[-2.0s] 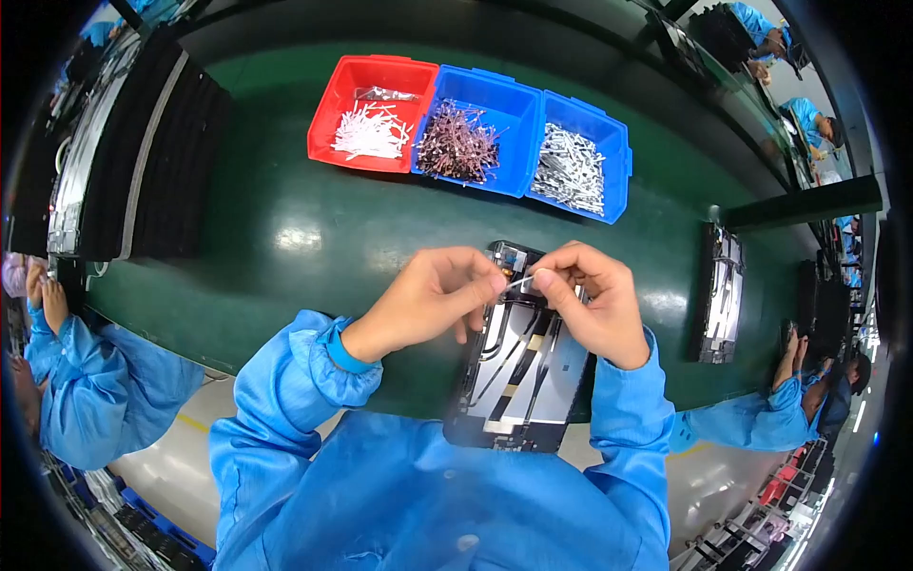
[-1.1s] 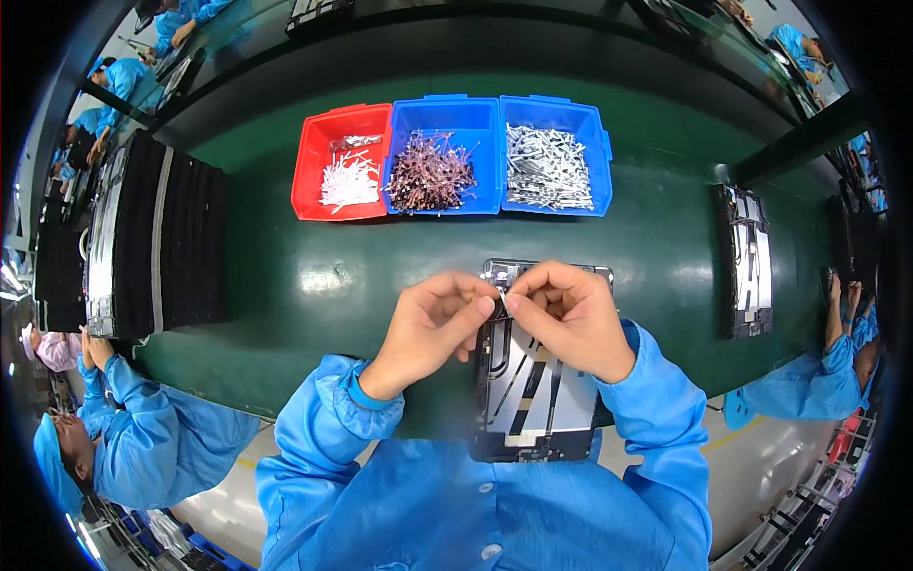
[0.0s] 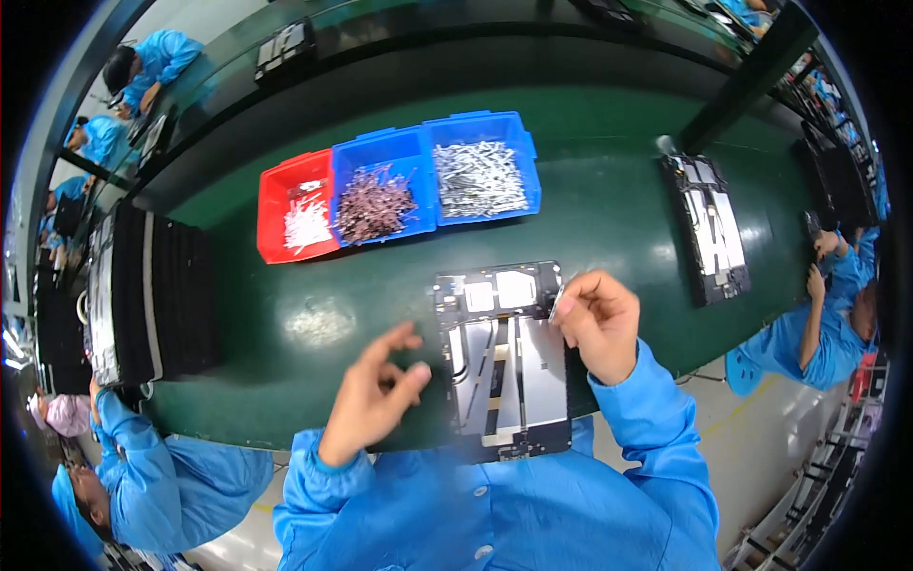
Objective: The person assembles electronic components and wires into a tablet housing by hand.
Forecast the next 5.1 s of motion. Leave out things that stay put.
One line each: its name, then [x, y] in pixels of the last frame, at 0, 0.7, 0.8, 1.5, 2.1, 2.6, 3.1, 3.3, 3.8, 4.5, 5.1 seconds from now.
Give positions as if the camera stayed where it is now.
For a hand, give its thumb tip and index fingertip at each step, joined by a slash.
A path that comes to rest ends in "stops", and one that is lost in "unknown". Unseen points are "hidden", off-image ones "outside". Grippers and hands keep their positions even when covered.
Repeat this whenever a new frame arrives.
black tablet housing with silver panel: [504, 360] [460, 310] [443, 273] [461, 304] [463, 303] [473, 305] [481, 302] [481, 303] [489, 303] [454, 289] [494, 378]
small silver strip: [555, 305] [582, 317] [611, 304] [507, 393] [508, 405] [514, 404] [518, 397] [516, 393] [533, 399] [464, 360] hidden
left hand: [422, 370]/[406, 324] [463, 370]/[455, 365] [470, 353]/[462, 358] [485, 361]/[479, 330] [482, 358]/[468, 314] [488, 354]/[466, 306] [490, 348]/[463, 301] [491, 348]/[462, 301] [490, 346]/[468, 304] [476, 360]/[460, 317] [464, 348]/[452, 303]
right hand: [558, 305]/[561, 300] [589, 312]/[592, 308] [622, 295]/[620, 295] [514, 396]/[525, 388] [513, 410]/[528, 404] [516, 406]/[535, 402] [519, 396]/[537, 396] [518, 392]/[535, 391] [527, 376]/[531, 352] [588, 401]/[577, 255] [539, 394]/[511, 374]

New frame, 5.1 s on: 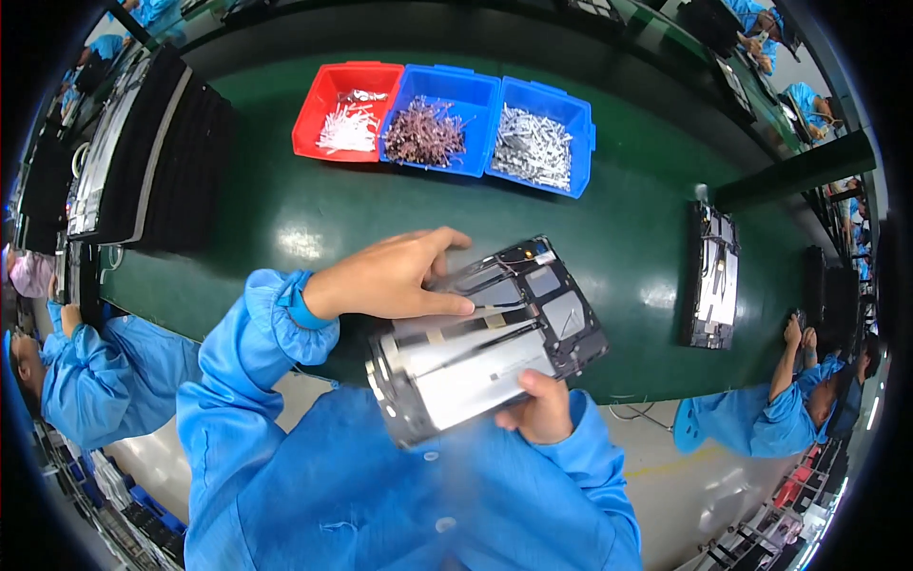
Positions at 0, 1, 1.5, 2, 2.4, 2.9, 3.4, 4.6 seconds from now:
black tablet housing with silver panel: [488, 340] [473, 347] [586, 334] [737, 281] [729, 278] stops
left hand: [467, 301]/[465, 255] [462, 278]/[500, 266] [499, 336]/[522, 297] [501, 294]/[506, 291] [500, 294]/[508, 291] unknown
right hand: [524, 369]/[497, 344] [486, 376]/[462, 374] [625, 347]/[627, 326] [765, 286]/[757, 274] [752, 276]/[743, 268] [754, 278]/[757, 269] [667, 210]/[671, 198] [685, 186]/[697, 173]

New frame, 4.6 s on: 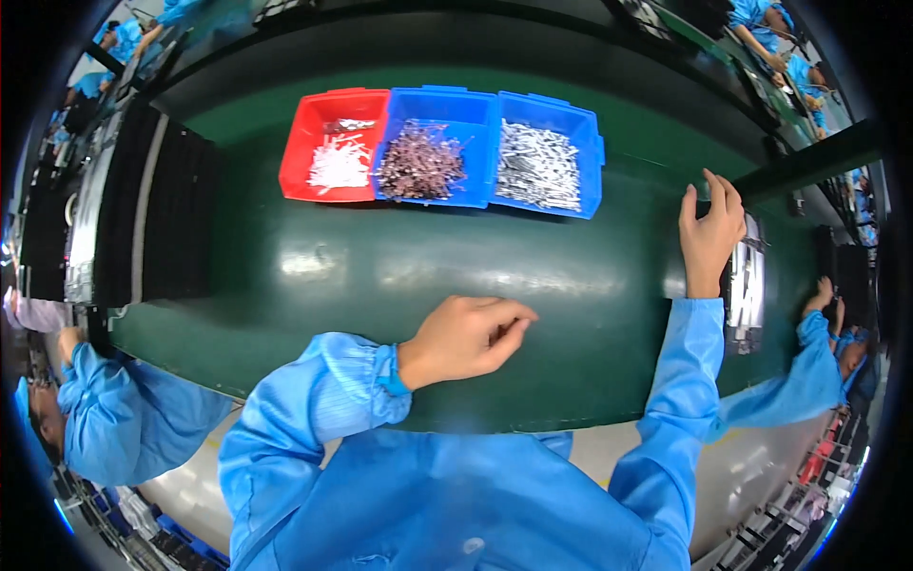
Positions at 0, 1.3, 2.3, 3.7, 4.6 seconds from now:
thin brown wire component: hidden [378, 196] [498, 283] [498, 289] [495, 274]
left hand: [518, 327]/[525, 319] [378, 203]/[375, 196] [479, 285]/[487, 272] [491, 298]/[499, 278] [464, 276]/[473, 267]
right hand: [695, 188]/[707, 173] [629, 202]/[632, 190] [509, 293]/[516, 280] [506, 293]/[513, 291] [518, 283]/[524, 278]

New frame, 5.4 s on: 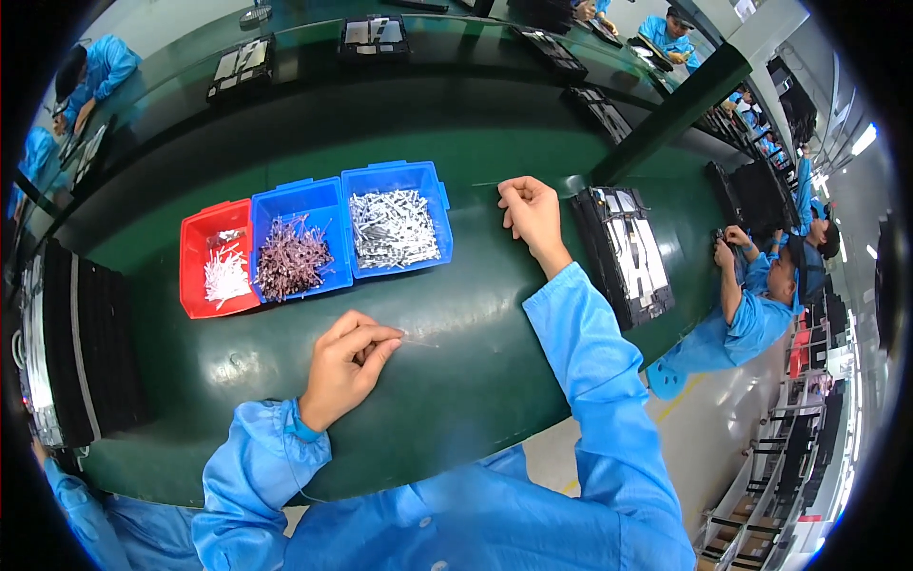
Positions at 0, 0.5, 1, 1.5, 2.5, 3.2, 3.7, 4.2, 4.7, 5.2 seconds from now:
black tablet housing with silver panel: [599, 114] [599, 114] [599, 114] [599, 114] [562, 113] [540, 125] [520, 260] [506, 356] [491, 363] [416, 403]
thin brown wire component: [417, 341] [410, 340] [411, 340] [409, 339] [416, 335] [416, 328] [420, 333] [437, 338] [481, 385] [430, 443]
left hand: [394, 344]/[395, 335] [388, 342]/[389, 334] [389, 341]/[389, 334] [386, 341]/[385, 332] [397, 340]/[396, 331] [395, 333]/[395, 327] [395, 339]/[397, 333] [412, 343]/[412, 336] [463, 394]/[462, 385] [412, 449]/[408, 442]
right hand: [503, 188]/[500, 190] [490, 196]/[493, 214] [491, 202]/[489, 200] [486, 207]/[484, 203] [549, 139]/[595, 157] [529, 134]/[508, 152] [531, 330]/[502, 347] [523, 447]/[485, 468] [533, 347]/[549, 319] [464, 398]/[473, 352]

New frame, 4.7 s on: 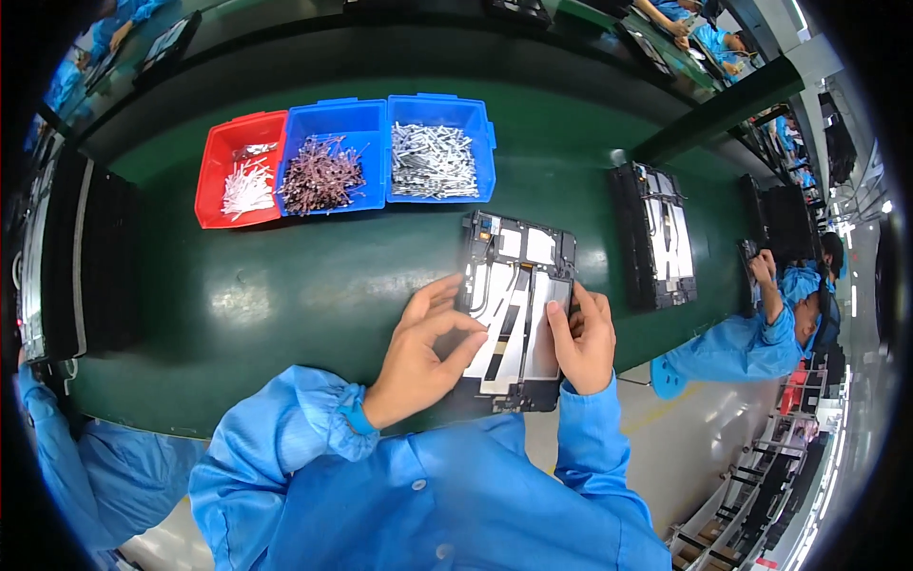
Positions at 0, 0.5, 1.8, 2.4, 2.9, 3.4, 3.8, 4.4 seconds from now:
black tablet housing with silver panel: [515, 311] [430, 342] stops
thin brown wire component: [499, 334] [436, 389] [367, 307] [365, 308] [364, 308] [363, 310] [364, 308] hidden
left hand: [480, 341]/[480, 331] [416, 393]/[413, 385] [351, 314]/[349, 304] [355, 309]/[350, 310] [352, 310]/[348, 312] [350, 311]/[347, 312] [352, 311]/[345, 310] [368, 310]/[358, 302]
right hand: [555, 307]/[575, 282] [479, 347]/[496, 299] [390, 314]/[391, 308] [387, 319]/[389, 311] [384, 320]/[387, 310] [385, 319]/[387, 311] [390, 320]/[392, 312] [407, 255]/[410, 250]

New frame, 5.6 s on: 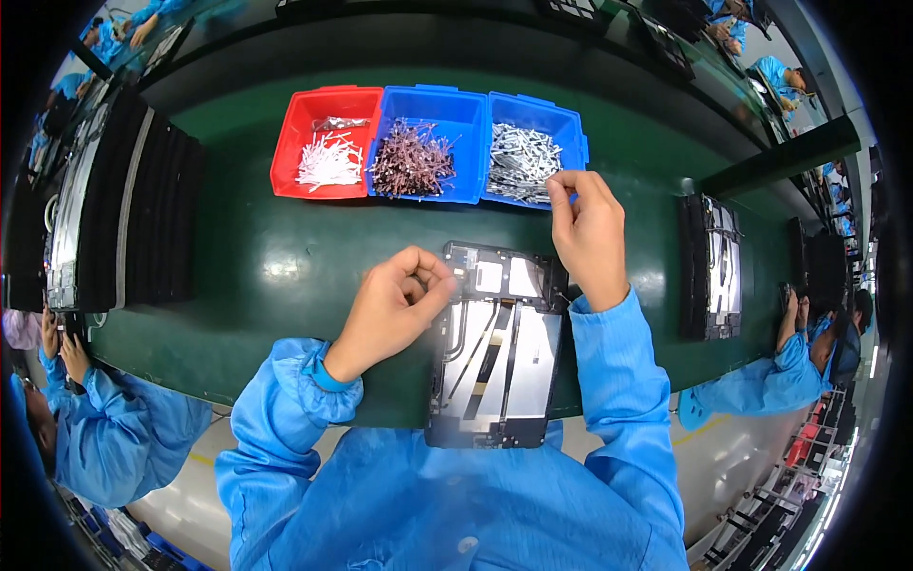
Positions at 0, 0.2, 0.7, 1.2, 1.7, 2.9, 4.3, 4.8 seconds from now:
small silver strip: [539, 191] [520, 203] [468, 266] [464, 264] [462, 271] [466, 269] [460, 283] [495, 276]
left hand: [450, 286]/[444, 281] [448, 279]/[446, 268] [447, 274]/[444, 274] [443, 267]/[440, 274] [446, 273]/[445, 268] [438, 272]/[432, 266] [448, 285]/[446, 284] [330, 194]/[334, 198]
right hand: [553, 188]/[555, 185] [545, 202]/[545, 205] [491, 258]/[493, 257] [489, 273]/[494, 255] [482, 263]/[483, 258] [463, 279]/[467, 276] [476, 286]/[479, 276] [504, 267]/[504, 258]

